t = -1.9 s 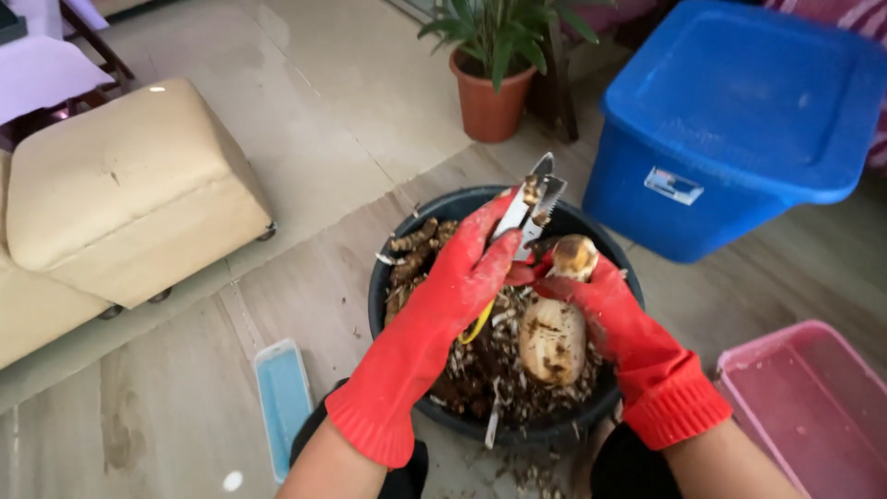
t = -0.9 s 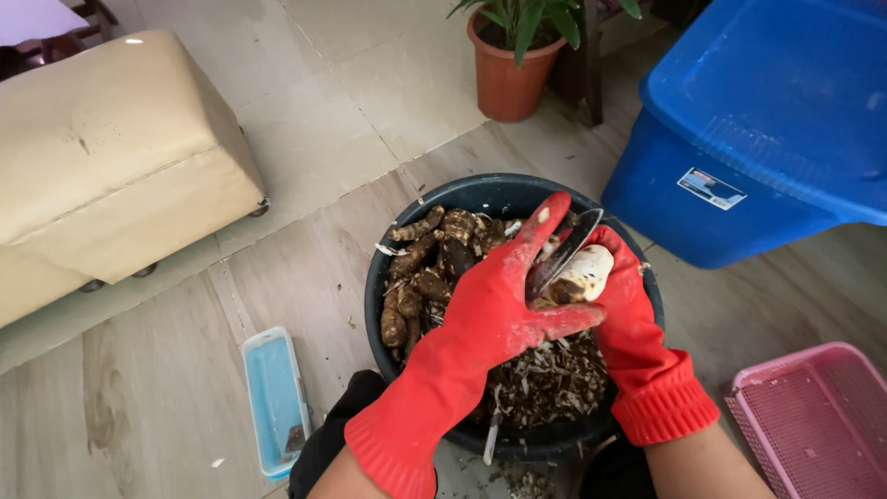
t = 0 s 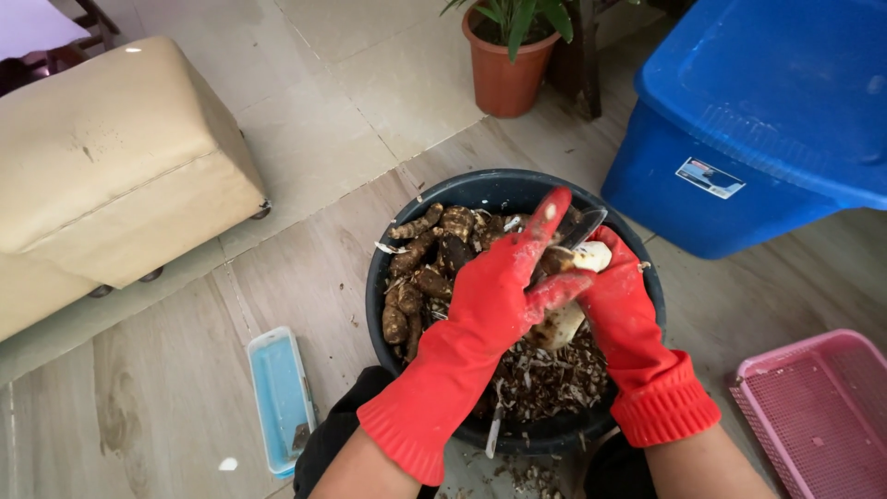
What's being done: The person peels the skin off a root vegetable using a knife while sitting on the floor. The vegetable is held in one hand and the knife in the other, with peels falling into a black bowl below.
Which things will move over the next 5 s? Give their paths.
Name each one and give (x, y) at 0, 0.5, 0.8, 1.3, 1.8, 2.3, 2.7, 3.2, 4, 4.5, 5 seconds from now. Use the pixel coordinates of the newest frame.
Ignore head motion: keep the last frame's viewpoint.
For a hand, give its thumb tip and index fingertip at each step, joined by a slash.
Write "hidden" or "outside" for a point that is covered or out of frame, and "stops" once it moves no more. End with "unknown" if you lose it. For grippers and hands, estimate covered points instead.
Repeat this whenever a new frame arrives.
peeled white root vegetable: (582, 263) (555, 308) (551, 315) (562, 319) (571, 309) (589, 311) (615, 304) (618, 296) (621, 290) (607, 296) (607, 300)
yellow-handled peeler knife: (565, 244) (562, 233) (559, 226) (485, 225) (455, 237) (488, 193) (520, 206) (529, 221) (531, 228) (540, 226) (539, 258)
left hand: (586, 281)/(558, 196) (575, 275)/(556, 192) (559, 252)/(538, 184) (515, 237)/(479, 212) (443, 181)/(478, 189) (487, 199)/(482, 148) (510, 222)/(508, 174) (533, 237)/(519, 218) (544, 248)/(528, 230) (546, 242)/(532, 230) (551, 269)/(542, 269)
right hand: (560, 267)/(572, 249) (555, 264)/(565, 250) (543, 268)/(560, 234) (541, 276)/(535, 266) (574, 276)/(517, 266) (600, 269)/(526, 266) (619, 270)/(534, 268) (630, 255)/(562, 259) (632, 254)/(567, 250) (648, 240)/(594, 236) (650, 239)/(593, 242)

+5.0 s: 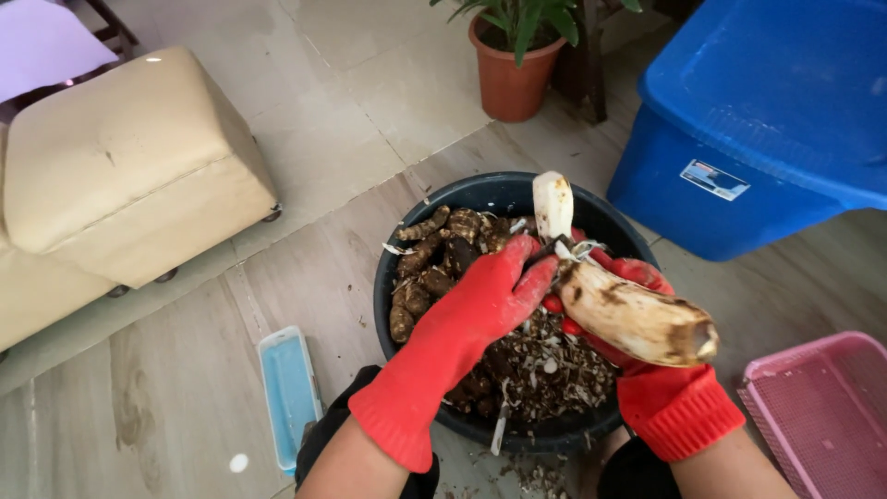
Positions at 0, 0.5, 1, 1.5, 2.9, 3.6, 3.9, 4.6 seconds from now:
peeled white root vegetable: (607, 295) (625, 280) (625, 267) (601, 271) (590, 289) (568, 279) (597, 267) (604, 274)
yellow-handled peeler knife: (541, 254) (542, 267) (556, 274) (561, 287) (552, 294) (551, 264) (555, 286) (558, 307)
left hand: (551, 264)/(544, 265) (539, 276)/(534, 262) (540, 297)/(546, 276) (536, 306)/(545, 277) (517, 302)/(538, 269) (519, 272)/(532, 229) (525, 308)/(554, 267) (521, 316)/(554, 289)
right hand: (649, 236)/(593, 238) (641, 226)/(582, 230) (650, 218)/(587, 226) (614, 267)/(598, 266) (626, 221)/(567, 232) (614, 231)/(560, 233) (621, 232)/(570, 230) (628, 229)/(577, 222)

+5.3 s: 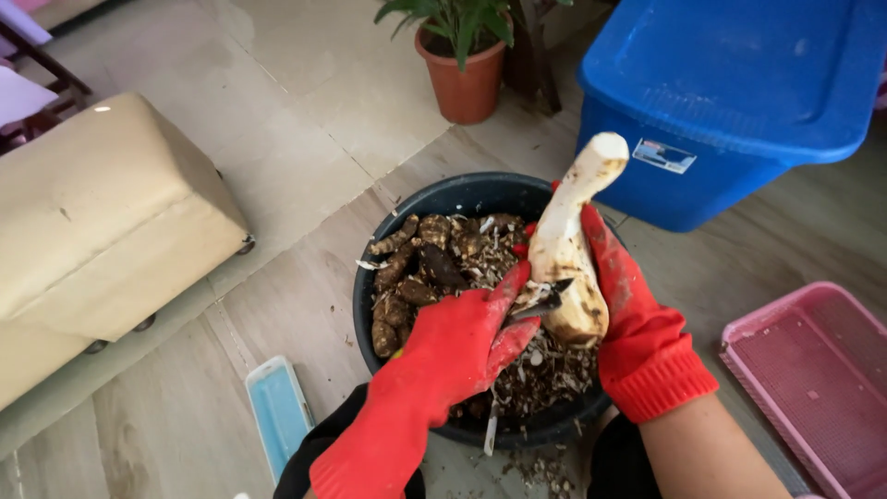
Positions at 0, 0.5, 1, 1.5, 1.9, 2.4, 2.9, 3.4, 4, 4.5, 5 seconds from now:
peeled white root vegetable: (563, 247) (561, 255) (547, 252) (545, 282) (546, 272) (559, 259) (561, 250) (573, 242) stops
yellow-handled peeler knife: (529, 306) (535, 312) (527, 285) (519, 275) (529, 321) (527, 307) (530, 300) (542, 323) (505, 265) (534, 279) (543, 292)
left hand: (530, 324)/(522, 268) (540, 326)/(527, 267) (539, 323)/(525, 261) (527, 291)/(515, 244) (529, 346)/(514, 276) (534, 300)/(522, 258) (530, 302)/(523, 261) (540, 356)/(522, 278) (521, 270)/(506, 261) (545, 298)/(518, 257) (569, 318)/(511, 240)
right hand: (597, 202)/(573, 193) (577, 211)/(543, 221) (540, 228)/(535, 221) (519, 247)/(514, 239) (529, 232)/(532, 208) (546, 220)/(550, 202) (540, 218)/(547, 209) (594, 195)/(596, 193) (592, 204)/(615, 195) (604, 201)/(615, 196) (580, 215)/(562, 222)

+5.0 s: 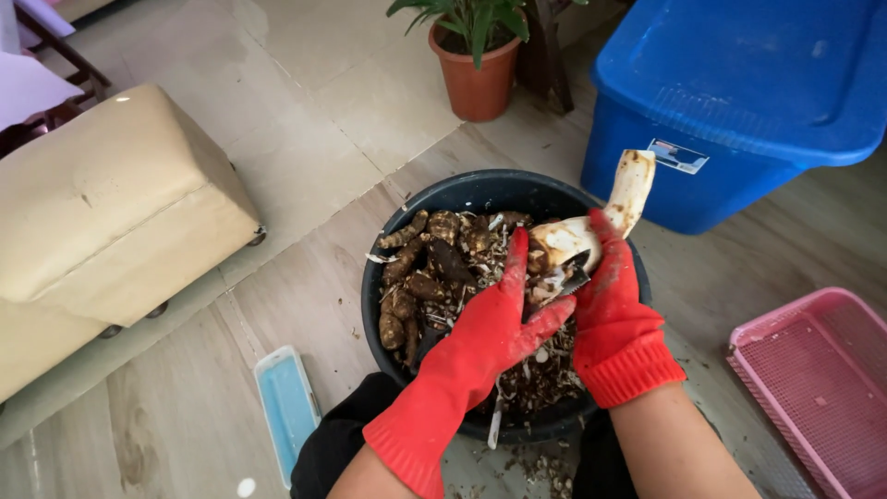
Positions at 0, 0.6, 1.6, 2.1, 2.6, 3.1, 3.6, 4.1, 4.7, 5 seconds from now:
peeled white root vegetable: (586, 233) (587, 236) (601, 235) (592, 248) (579, 249) (588, 242) (598, 241) (586, 241) (573, 238) (573, 245)
yellow-handled peeler knife: (554, 286) (511, 254) (519, 234) (548, 261) (541, 267) (547, 282) (549, 293) (512, 265) (537, 263) (525, 247)
left hand: (579, 310)/(524, 234) (521, 244)/(516, 253) (529, 232)/(521, 226) (563, 282)/(533, 226) (560, 284)/(541, 227) (559, 313)/(549, 232) (561, 337)/(529, 259) (522, 272)/(519, 252) (555, 291)/(495, 217) (542, 269)/(489, 209)
right hand: (593, 212)/(574, 220) (591, 212)/(648, 203) (616, 211)/(596, 209) (594, 220)/(567, 222) (582, 226)/(551, 237) (585, 215)/(571, 209) (596, 216)/(613, 201) (584, 218)/(611, 205) (579, 214)/(562, 214) (576, 219)/(562, 217)

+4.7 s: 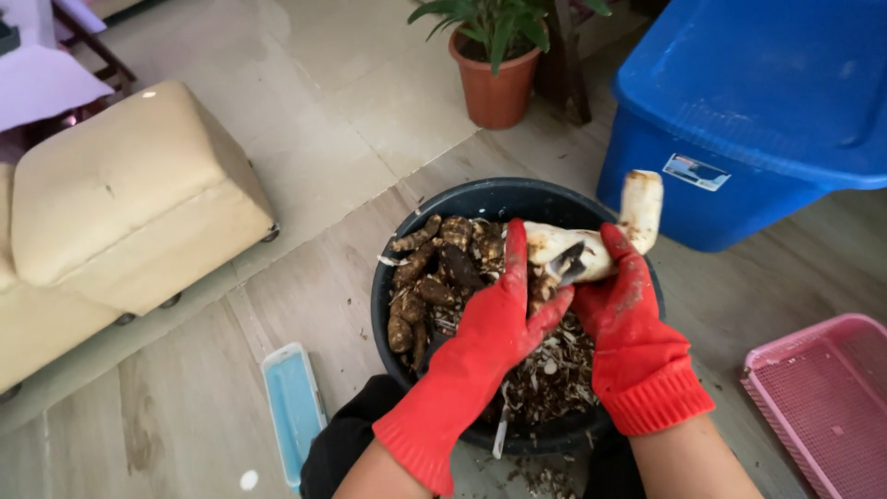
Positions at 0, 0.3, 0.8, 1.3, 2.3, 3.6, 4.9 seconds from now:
peeled white root vegetable: (590, 249) (590, 257) (598, 250) (592, 261) (581, 266) (589, 261) (569, 242)
yellow-handled peeler knife: (554, 273) (542, 257) (528, 250) (533, 254) (524, 241) (524, 252) (552, 276)
left hand: (571, 303)/(512, 225) (559, 279)/(506, 217) (547, 276)/(504, 216) (553, 280)/(518, 216) (552, 262)/(514, 217) (539, 283)/(503, 228) (566, 298)/(519, 226)
right hand: (598, 225)/(579, 224) (595, 230)/(580, 228) (605, 234)/(621, 222) (616, 231)/(601, 233) (606, 239)/(592, 244) (603, 234)/(602, 235) (588, 242)/(553, 242)

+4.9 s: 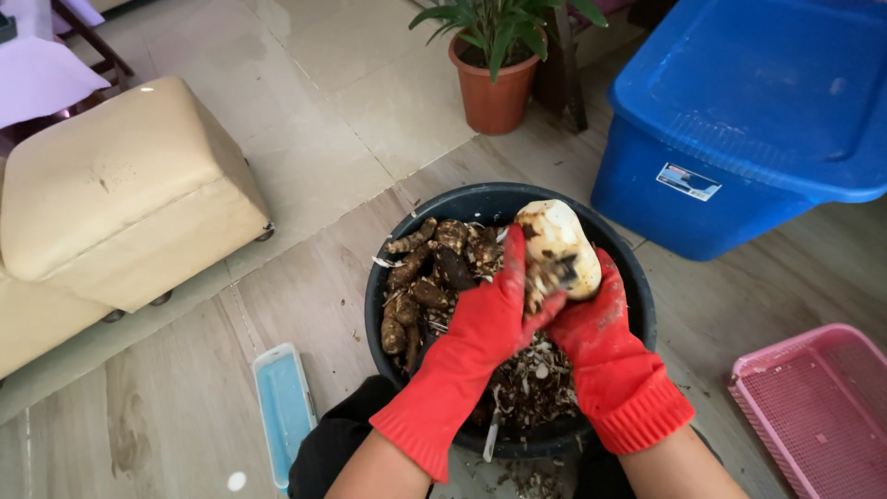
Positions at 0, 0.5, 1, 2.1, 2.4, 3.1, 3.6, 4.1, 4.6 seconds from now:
peeled white root vegetable: (563, 247) (568, 247) (539, 254) (540, 321) (546, 352) (573, 368) (568, 392) (547, 370) (546, 366)
yellow-handled peeler knife: (546, 280) (552, 281) (492, 244) (529, 337) (535, 365) (561, 367) (565, 413) (541, 380) (525, 364)
left hand: (560, 302)/(514, 230) (564, 302)/(523, 227) (550, 259)/(499, 211) (541, 360)/(494, 303) (554, 400)/(509, 333) (580, 398)/(521, 342) (581, 455)/(525, 362) (563, 412)/(503, 346) (538, 393)/(507, 332)
right hand: (582, 247)/(548, 247) (585, 265)/(557, 246) (571, 261)/(536, 258) (495, 372)/(522, 293) (502, 394)/(530, 324) (538, 403)/(562, 348) (520, 444)/(546, 360) (508, 409)/(535, 336) (508, 393)/(539, 324)

